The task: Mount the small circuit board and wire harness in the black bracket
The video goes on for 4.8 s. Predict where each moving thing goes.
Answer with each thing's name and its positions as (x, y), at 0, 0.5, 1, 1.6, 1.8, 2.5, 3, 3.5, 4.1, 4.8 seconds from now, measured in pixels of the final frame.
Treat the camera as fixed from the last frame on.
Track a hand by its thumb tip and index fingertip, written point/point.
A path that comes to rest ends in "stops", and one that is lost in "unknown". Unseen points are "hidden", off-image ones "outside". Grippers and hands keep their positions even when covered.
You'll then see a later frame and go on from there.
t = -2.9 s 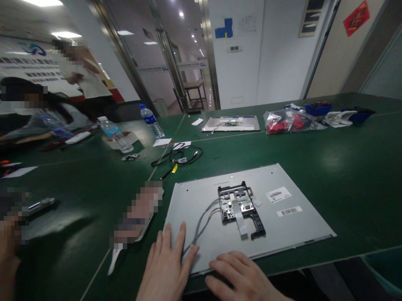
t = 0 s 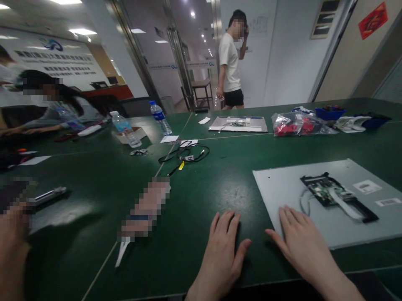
gray display panel with black bracket: (328, 201) (290, 214) (266, 220) (248, 222) stops
white flat ribbon cable: (344, 205) (344, 205) (344, 205) (344, 205) (344, 205) (248, 217) (250, 218) (250, 221) stops
left hand: (246, 240)/(244, 215) (243, 241)/(238, 216) (222, 237)/(211, 218) (232, 228)/(221, 207) (247, 225)/(247, 206) (248, 222)/(251, 212) (249, 227)/(252, 213) (250, 229)/(252, 217) (249, 229)/(251, 217) (252, 231)/(258, 219)
right hand: (267, 231)/(279, 210) (245, 297)/(238, 255) (297, 233)/(291, 208) (288, 233)/(290, 203) (289, 232)/(290, 202) (249, 210)/(244, 208) (251, 206)/(246, 205) (254, 214)/(249, 213) (250, 209)/(247, 207) (248, 208)/(246, 206)

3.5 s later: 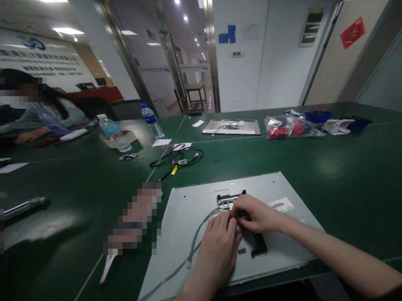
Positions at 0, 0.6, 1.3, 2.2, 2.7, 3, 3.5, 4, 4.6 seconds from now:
white flat ribbon cable: (238, 227) (238, 226) (240, 226) (241, 233) (242, 236) (243, 236) (242, 234) stops
right hand: (242, 220)/(236, 220) (238, 215)/(235, 214) (236, 214)/(234, 212) (239, 210)/(233, 213) stops

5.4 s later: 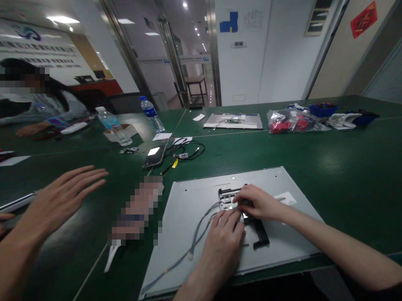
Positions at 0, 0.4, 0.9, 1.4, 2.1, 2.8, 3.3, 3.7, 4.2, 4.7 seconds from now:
left hand: (248, 230)/(251, 225) (107, 236)/(137, 212) (238, 232)/(243, 227) (240, 230)/(245, 226) (241, 231)/(245, 228) (241, 231)/(246, 227) (240, 230)/(245, 225) (240, 230)/(247, 218) stops

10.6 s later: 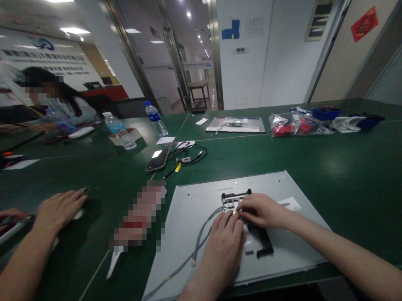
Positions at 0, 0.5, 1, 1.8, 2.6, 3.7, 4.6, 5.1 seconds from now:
right hand: (242, 214)/(238, 215) (241, 213)/(234, 214) (242, 213)/(237, 214) (242, 211)/(238, 213) (244, 213)/(242, 213) (244, 208)/(242, 208) stops

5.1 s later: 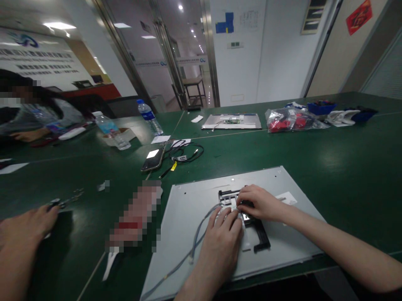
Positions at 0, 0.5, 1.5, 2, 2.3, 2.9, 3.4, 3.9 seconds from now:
right hand: (240, 207)/(238, 207) (240, 208)/(239, 208) (245, 226)/(239, 215) (244, 228)/(237, 215) (245, 240)/(236, 215) (245, 228)/(237, 216) (245, 227)/(238, 215) (248, 230)/(236, 213)

